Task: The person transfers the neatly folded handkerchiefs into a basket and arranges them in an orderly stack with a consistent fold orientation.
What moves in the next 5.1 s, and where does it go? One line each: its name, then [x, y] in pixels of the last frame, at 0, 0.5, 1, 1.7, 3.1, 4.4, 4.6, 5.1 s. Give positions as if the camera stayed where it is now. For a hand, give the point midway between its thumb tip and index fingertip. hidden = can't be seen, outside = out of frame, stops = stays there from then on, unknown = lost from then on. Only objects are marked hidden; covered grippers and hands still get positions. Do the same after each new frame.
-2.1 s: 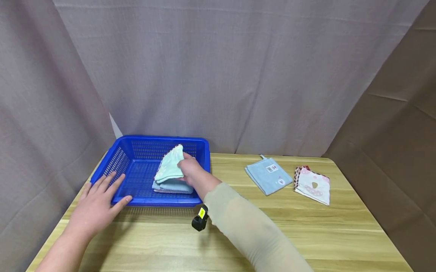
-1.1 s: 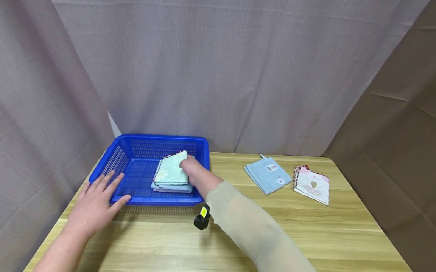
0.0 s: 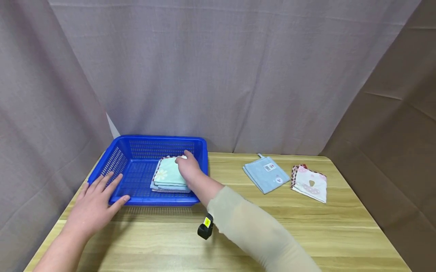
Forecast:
right hand: [189, 155] [182, 159] [181, 168] [192, 178] [227, 198] [258, 189] [261, 188] [270, 188]

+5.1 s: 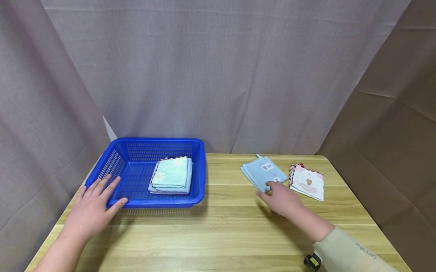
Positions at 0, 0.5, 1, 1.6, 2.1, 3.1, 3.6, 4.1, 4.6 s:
right hand: [268, 187] [278, 185] [283, 184] [282, 183] [280, 184] [279, 179] [278, 177] [281, 172] [282, 167]

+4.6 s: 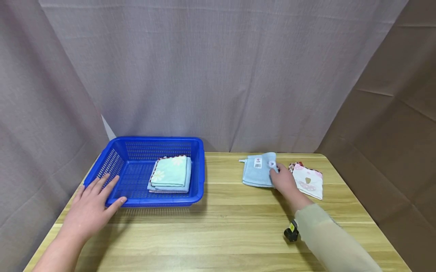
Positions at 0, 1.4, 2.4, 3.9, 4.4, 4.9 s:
light blue handkerchief with label and loop: [260, 170] [262, 167] [259, 167] [247, 164] [245, 162] [239, 161]
right hand: [281, 166] [281, 161] [281, 162] [269, 160] [268, 158] [261, 157]

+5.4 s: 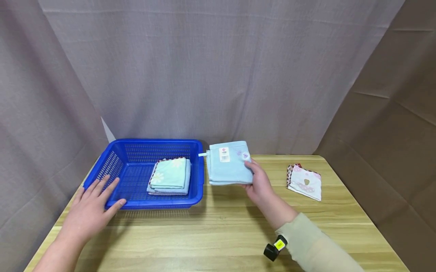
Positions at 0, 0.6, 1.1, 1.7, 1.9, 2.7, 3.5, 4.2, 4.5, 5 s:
light blue handkerchief with label and loop: [229, 163] [219, 163] [211, 164] [203, 165] [200, 165] [190, 163] [178, 163] [173, 162] [170, 161] [168, 162]
right hand: [252, 159] [241, 159] [235, 160] [227, 160] [224, 160] [213, 159] [203, 158] [197, 156] [194, 156] [192, 155]

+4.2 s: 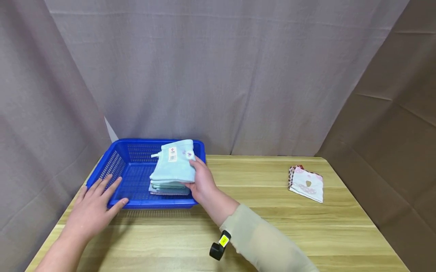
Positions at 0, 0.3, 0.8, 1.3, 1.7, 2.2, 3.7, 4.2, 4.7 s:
light blue handkerchief with label and loop: [174, 162] [172, 161] [170, 162] [169, 163] [167, 162] [165, 164] [169, 168] stops
right hand: [198, 156] [196, 156] [193, 156] [190, 157] [189, 157] [186, 157] [191, 161] [191, 160] [183, 165]

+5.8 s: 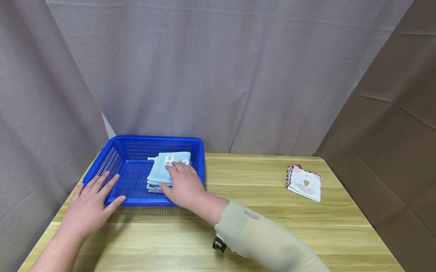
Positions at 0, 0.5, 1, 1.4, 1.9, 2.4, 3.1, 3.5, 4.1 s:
right hand: [172, 174] [176, 178] [185, 182] [194, 186] [206, 190] [221, 192] [236, 192] [243, 190] [254, 190]

